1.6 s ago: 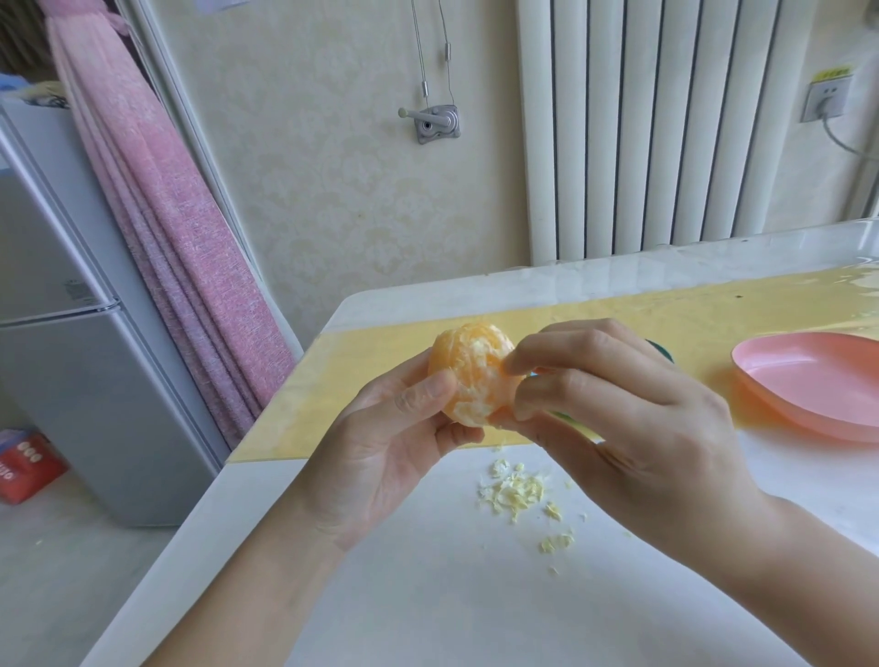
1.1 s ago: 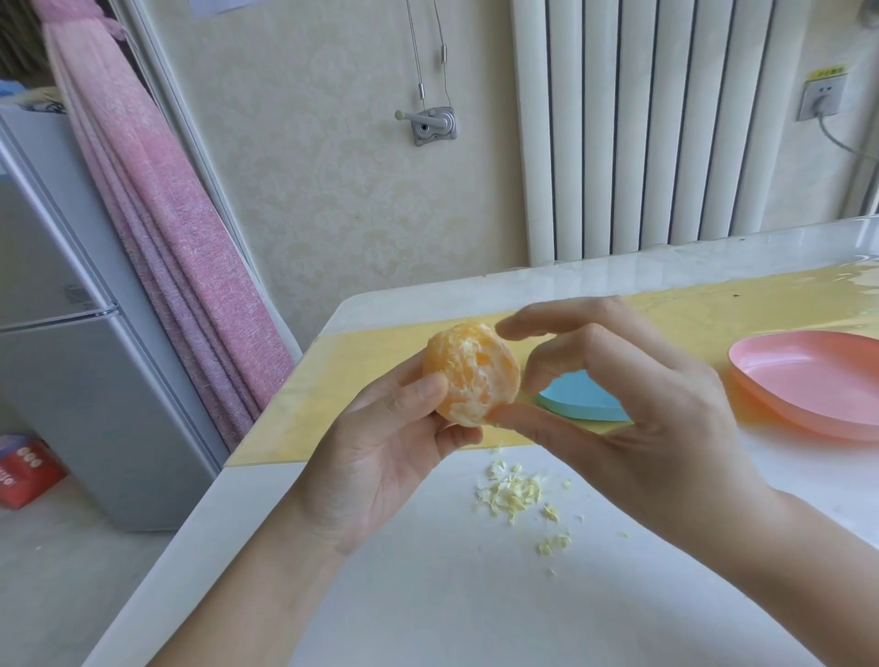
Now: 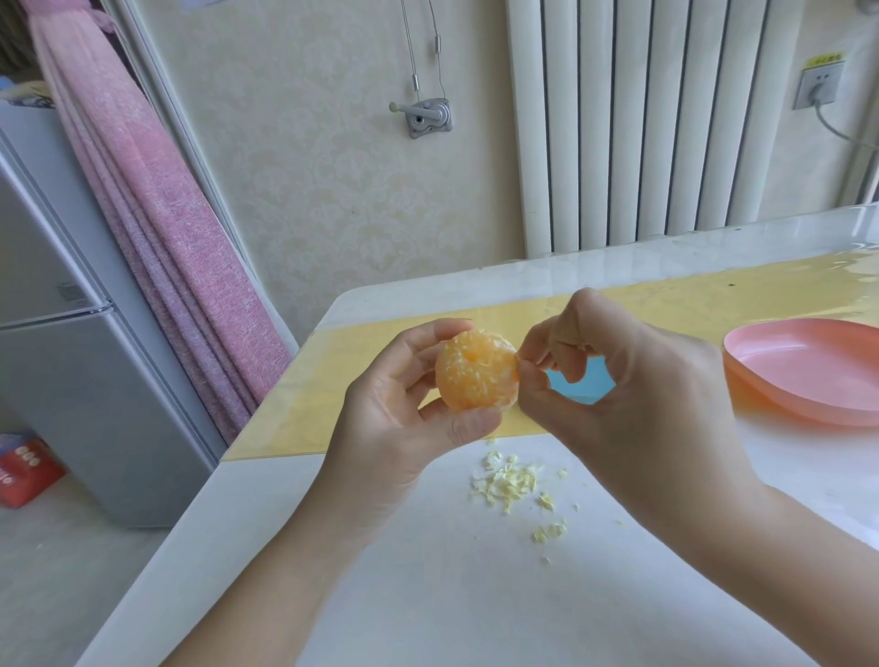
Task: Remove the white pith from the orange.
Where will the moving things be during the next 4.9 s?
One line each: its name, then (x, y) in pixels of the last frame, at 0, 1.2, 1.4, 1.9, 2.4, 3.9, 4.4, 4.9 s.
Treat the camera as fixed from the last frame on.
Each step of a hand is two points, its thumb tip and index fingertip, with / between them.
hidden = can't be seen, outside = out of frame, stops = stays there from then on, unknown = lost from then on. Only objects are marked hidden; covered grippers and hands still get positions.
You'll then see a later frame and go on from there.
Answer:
peeled orange: (477, 371) (486, 375) (488, 374) (487, 372) (469, 359) (463, 361) (429, 349) (434, 362)
left hand: (504, 426)/(484, 334) (504, 430)/(484, 341) (503, 427)/(484, 339) (494, 421)/(484, 338) (483, 410)/(475, 320) (451, 369)/(485, 348) (416, 342)/(451, 337) (421, 345)/(454, 352)
right hand: (530, 370)/(576, 363) (523, 342)/(517, 359) (529, 339)/(525, 364) (535, 336)/(528, 357) (535, 324)/(517, 336) (520, 349)/(513, 364) (484, 404)/(536, 408) (520, 411)/(495, 413)

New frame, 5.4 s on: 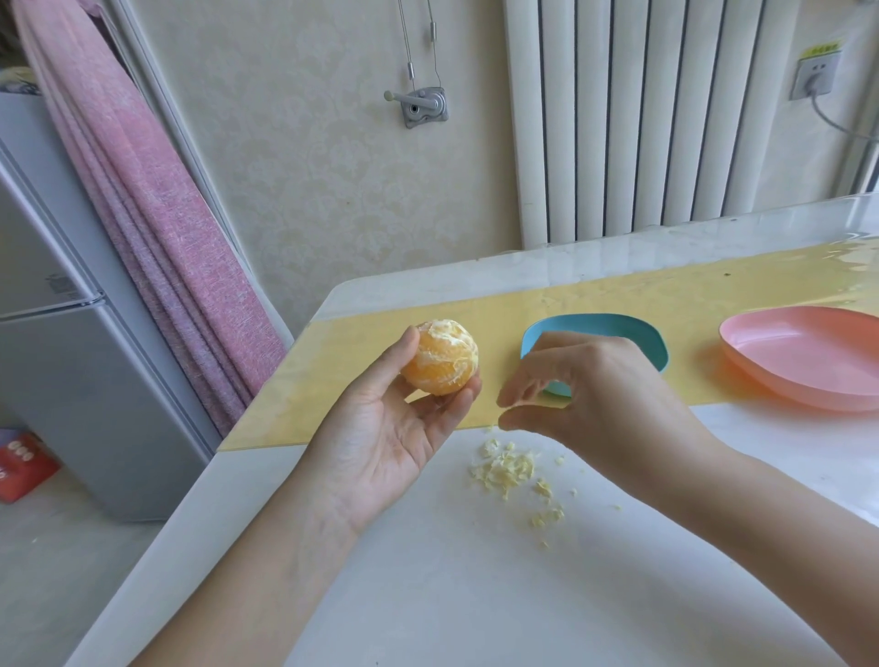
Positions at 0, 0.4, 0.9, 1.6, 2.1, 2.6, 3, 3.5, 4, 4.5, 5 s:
peeled orange: (439, 356) (445, 364) (457, 369) (462, 365) (453, 363) (466, 372) (469, 369) (470, 358) (438, 339) (446, 343) (458, 355)
left hand: (425, 331)/(456, 335) (429, 337)/(457, 343) (484, 372)/(482, 353) (510, 408)/(445, 332) (519, 398)/(436, 331) (530, 403)/(449, 341) (533, 401)/(455, 338) (523, 410)/(450, 326) (468, 361)/(452, 317) (461, 360)/(470, 323) (471, 380)/(468, 326)
right hand: (491, 426)/(502, 417) (502, 405)/(498, 401) (499, 358)/(490, 350) (514, 367)/(510, 378) (495, 372)/(493, 371) (527, 382)/(534, 395) (517, 379)/(525, 393) (518, 365)/(519, 371) (527, 349)/(501, 327) (504, 344)/(487, 335) (499, 361)/(501, 359)

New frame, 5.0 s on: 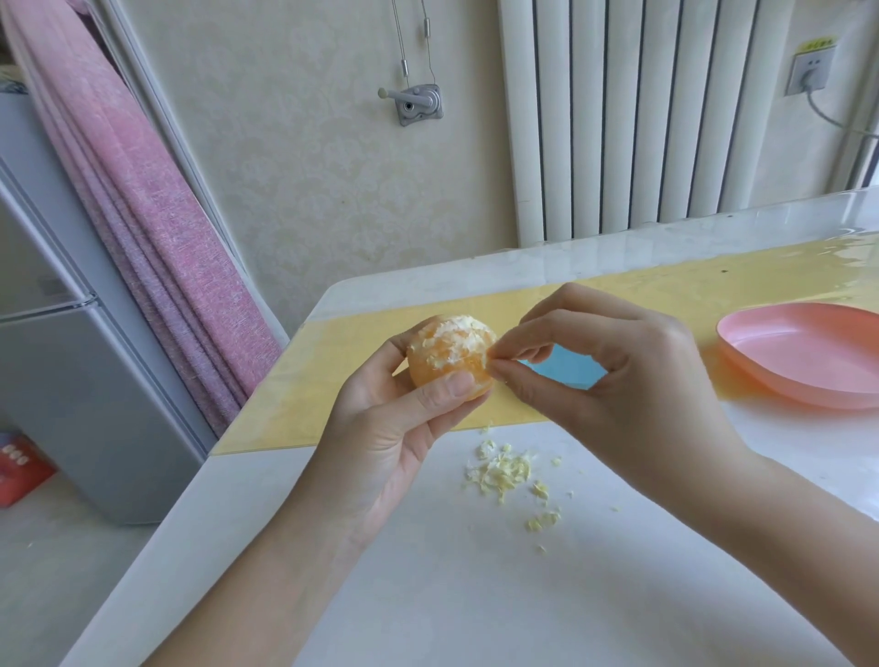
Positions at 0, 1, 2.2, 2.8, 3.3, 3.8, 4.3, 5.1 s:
peeled orange: (452, 356) (457, 354) (429, 342) (429, 350) (441, 357) (451, 365) (455, 356) (440, 344)
left hand: (465, 382)/(462, 327) (463, 358)/(475, 333) (443, 356)/(453, 324) (443, 399)/(437, 296) (461, 411)/(463, 319) (463, 419)/(467, 316) (469, 410)/(471, 313) (446, 387)/(456, 317)
right hand: (493, 362)/(495, 361) (497, 358)/(506, 351) (483, 374)/(504, 396) (484, 432)/(498, 410) (486, 394)/(502, 396) (475, 391)/(508, 371) (483, 375)/(524, 379) (500, 349)/(490, 366)

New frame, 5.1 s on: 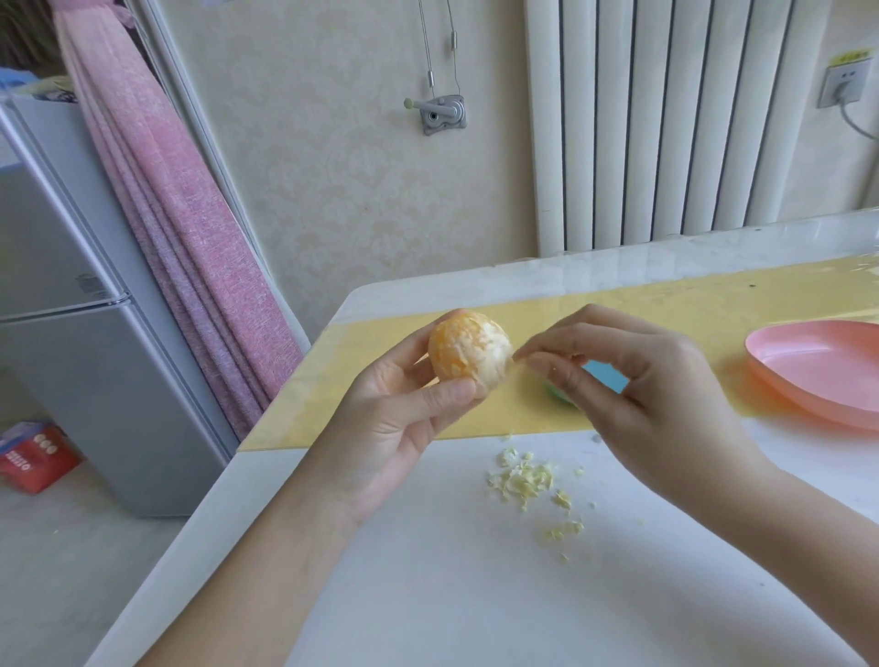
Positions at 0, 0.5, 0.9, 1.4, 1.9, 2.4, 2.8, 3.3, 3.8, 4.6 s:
peeled orange: (470, 351) (467, 354) (466, 362) (483, 377) (482, 375) (486, 376) (484, 370) (482, 360) (496, 378) (475, 364)
left hand: (476, 393)/(485, 325) (462, 353)/(488, 344) (467, 336)/(483, 345) (482, 352)/(506, 361) (509, 389)/(502, 370) (516, 398)/(494, 366) (512, 406)/(485, 357) (508, 402)/(485, 345) (509, 415)/(501, 343) (465, 374)/(510, 343)
right hand: (530, 357)/(519, 374) (522, 416)/(546, 406) (511, 394)/(530, 401) (532, 364)/(514, 360) (534, 374)/(524, 372) (540, 373)/(533, 378) (532, 375)/(527, 370) (526, 366)/(508, 335) (529, 407)/(530, 401) (543, 385)/(550, 367)

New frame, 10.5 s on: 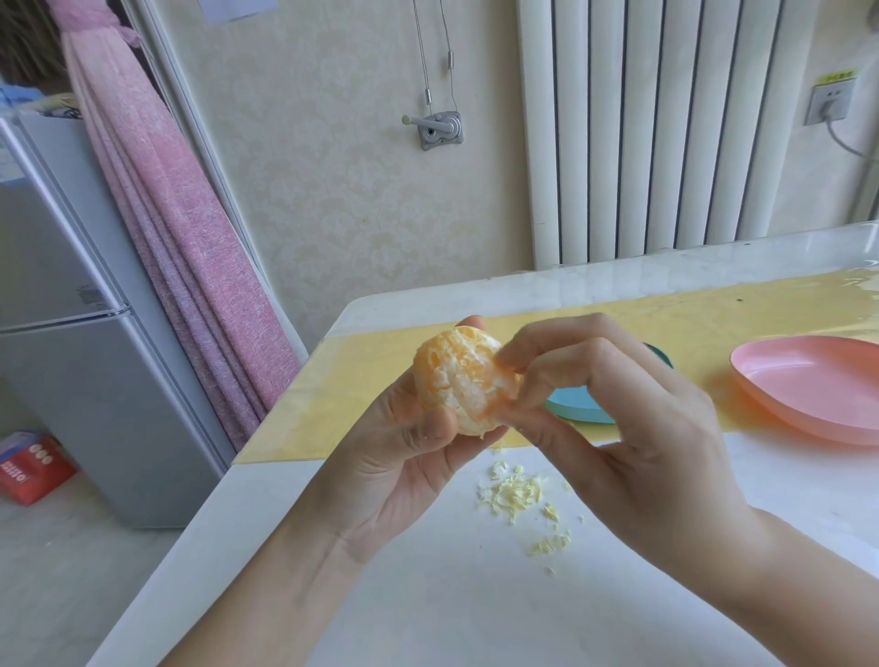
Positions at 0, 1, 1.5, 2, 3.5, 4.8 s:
peeled orange: (466, 378) (472, 379) (461, 369) (450, 360) (454, 362) (474, 373)

